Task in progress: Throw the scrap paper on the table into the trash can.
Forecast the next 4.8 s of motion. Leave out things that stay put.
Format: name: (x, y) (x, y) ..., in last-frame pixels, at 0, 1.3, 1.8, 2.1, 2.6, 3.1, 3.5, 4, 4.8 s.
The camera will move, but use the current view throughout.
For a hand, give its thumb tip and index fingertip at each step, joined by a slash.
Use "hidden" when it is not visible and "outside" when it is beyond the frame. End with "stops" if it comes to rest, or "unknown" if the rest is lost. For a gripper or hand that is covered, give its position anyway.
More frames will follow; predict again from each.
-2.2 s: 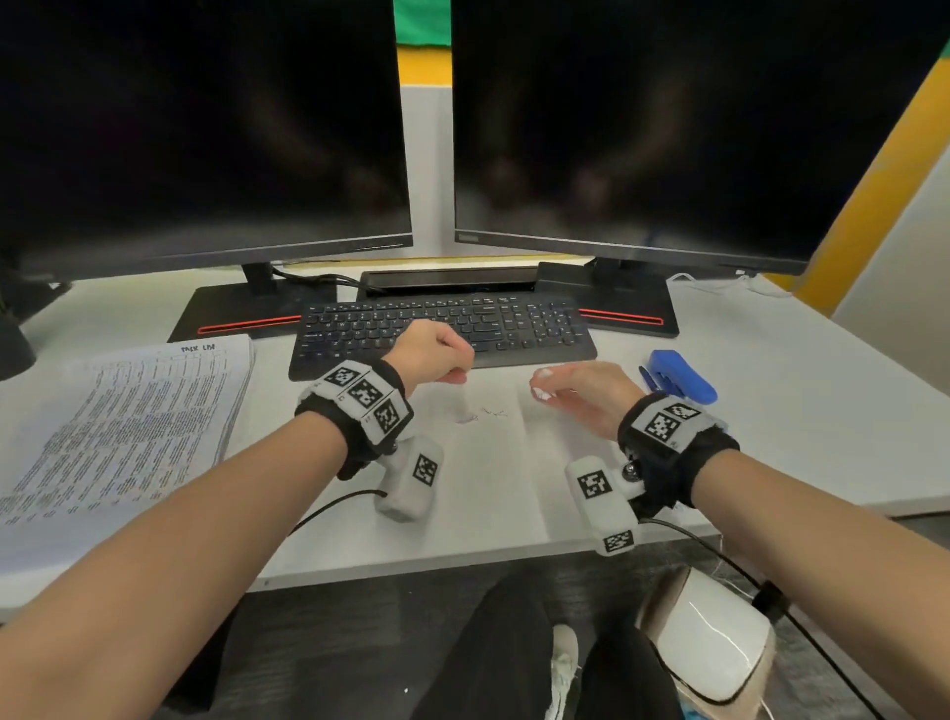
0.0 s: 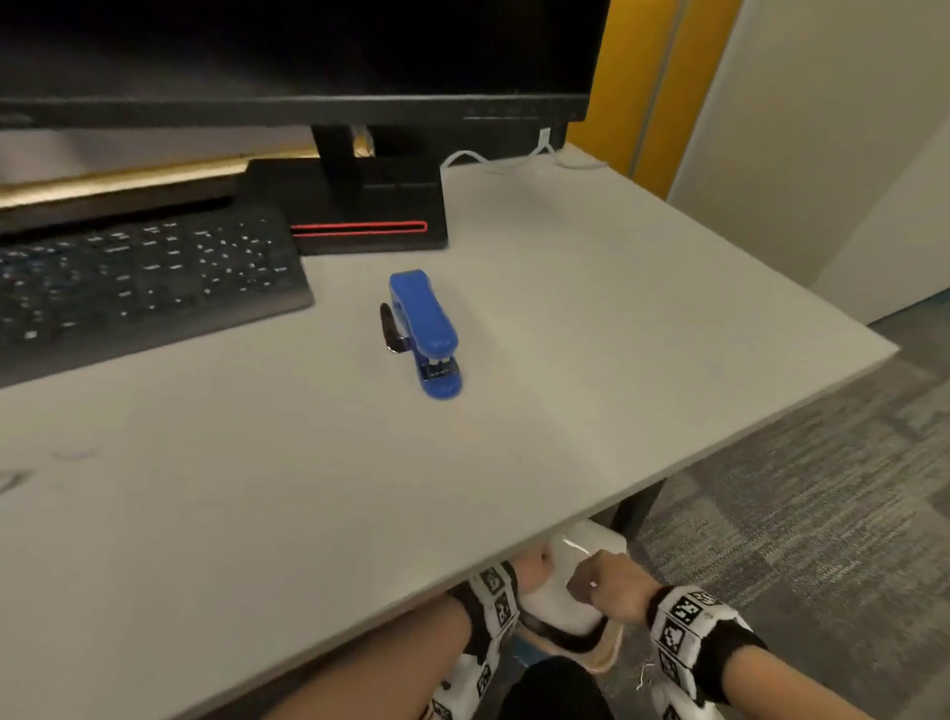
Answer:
small white paper scraps: (12, 480) (12, 480) outside outside outside hidden hidden hidden hidden
left hand: (547, 555)/(540, 556) outside/(5, 470) outside outside outside outside outside/(16, 476) outside/(24, 452) outside
right hand: (575, 593)/(565, 605) (51, 488)/(114, 454) outside outside (20, 462)/(33, 453) (66, 440)/(42, 473) (68, 435)/(43, 462) (68, 434)/(34, 466) (101, 422)/(82, 431)

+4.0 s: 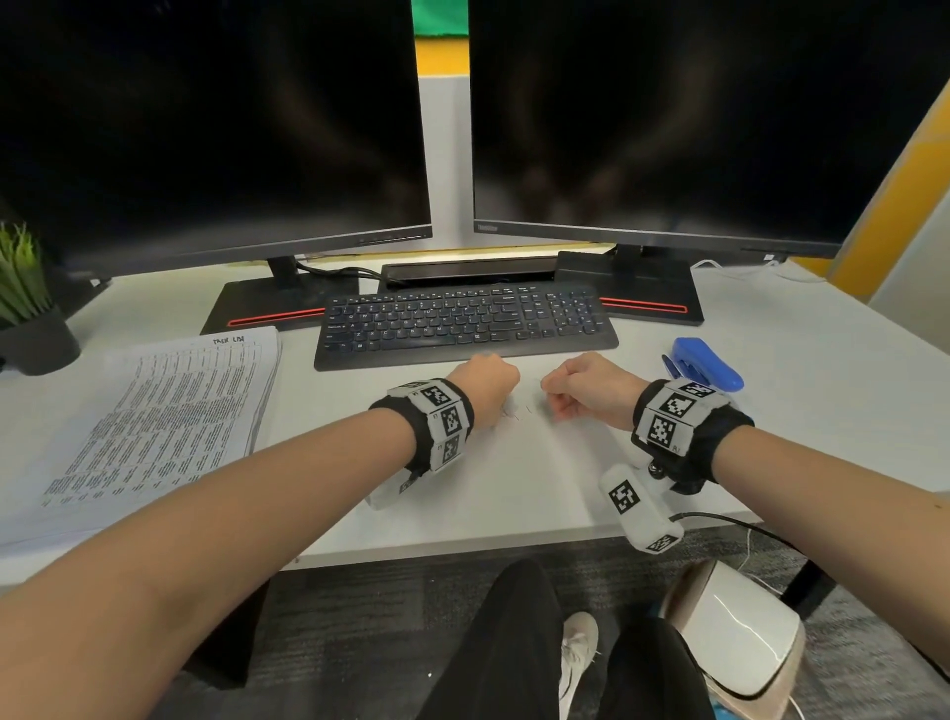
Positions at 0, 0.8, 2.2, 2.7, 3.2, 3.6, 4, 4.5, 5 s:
left hand: (490, 395)/(497, 393) (543, 345)/(551, 343) unknown
right hand: (544, 387)/(550, 396) (603, 381)/(605, 382) unknown

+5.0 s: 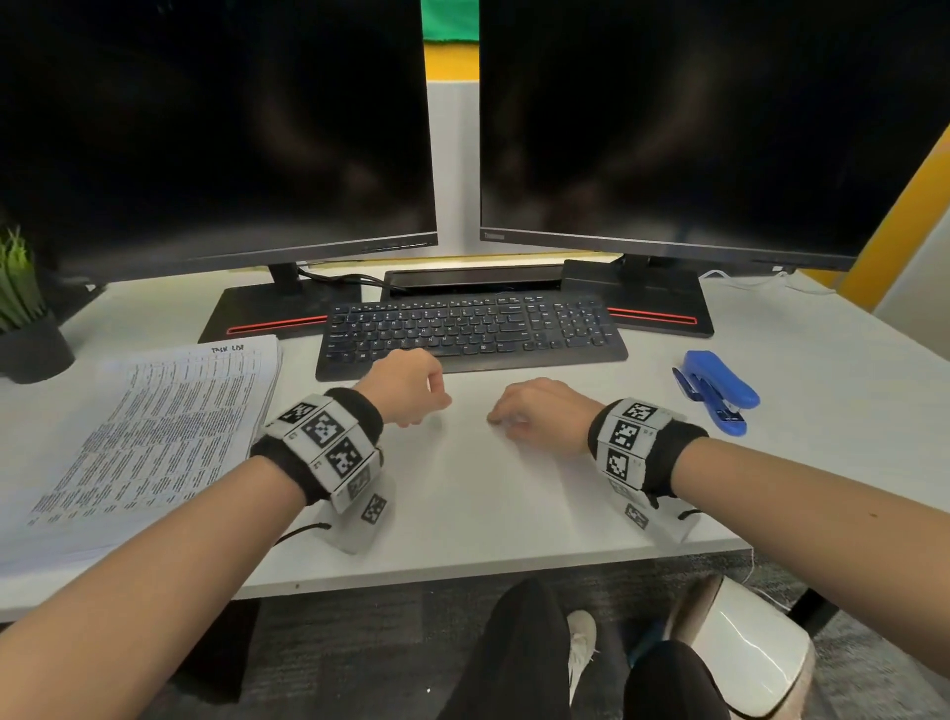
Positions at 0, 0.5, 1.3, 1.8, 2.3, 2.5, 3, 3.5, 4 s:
small white paper scraps: hidden hidden (532, 415) (601, 415) (597, 415) (599, 415) (595, 420) (598, 422) (605, 422)
left hand: (447, 393)/(438, 400) (459, 401)/(452, 409) (511, 427)/(504, 425) (526, 425)/(532, 424) (521, 407)/(534, 413) (531, 421)/(529, 419) (521, 404)/(533, 407) (520, 405)/(529, 410) (528, 372)/(534, 375)
right hand: (516, 429)/(494, 428) (523, 426)/(508, 431) (543, 408)/(539, 404) (590, 407)/(585, 401) (583, 408)/(577, 402) (586, 408)/(579, 401) (583, 412)/(579, 405) (588, 417)/(581, 407) (596, 416)/(589, 404)

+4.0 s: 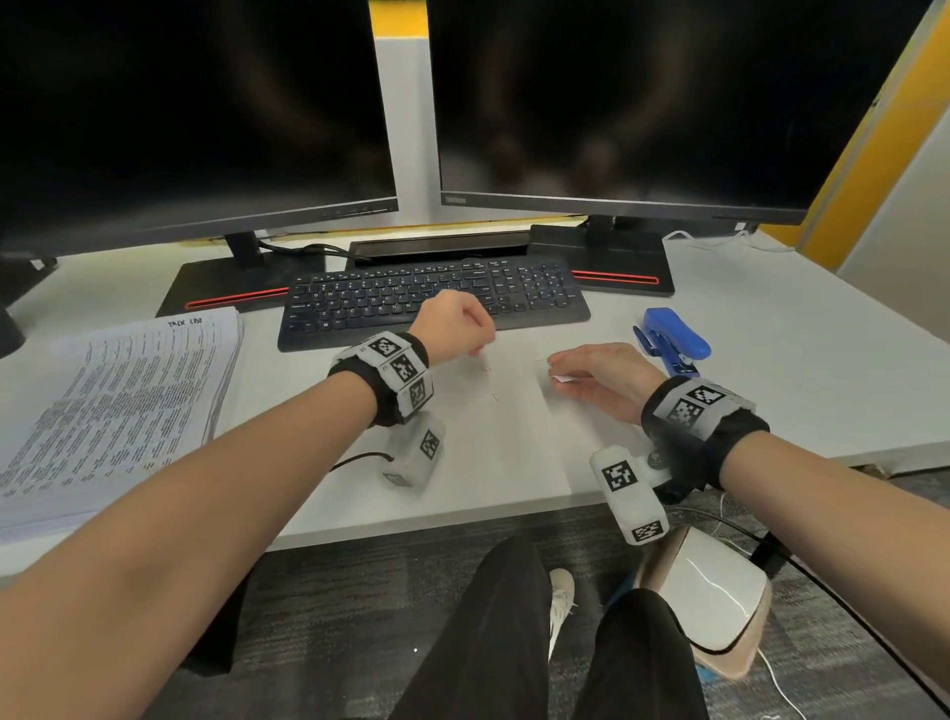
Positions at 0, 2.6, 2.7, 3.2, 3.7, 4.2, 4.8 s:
left hand: (488, 332)/(493, 334) (723, 546)/(721, 558) (742, 569)/(735, 572) (647, 460)/(636, 468) (458, 406)/(452, 418) (485, 387)/(496, 375) (503, 411)/(491, 408)
right hand: (553, 372)/(547, 361) (747, 571)/(735, 574) (756, 577)/(754, 586) (599, 361)/(574, 364) (523, 384)/(491, 385) (555, 391)/(540, 384) (545, 451)/(538, 444)

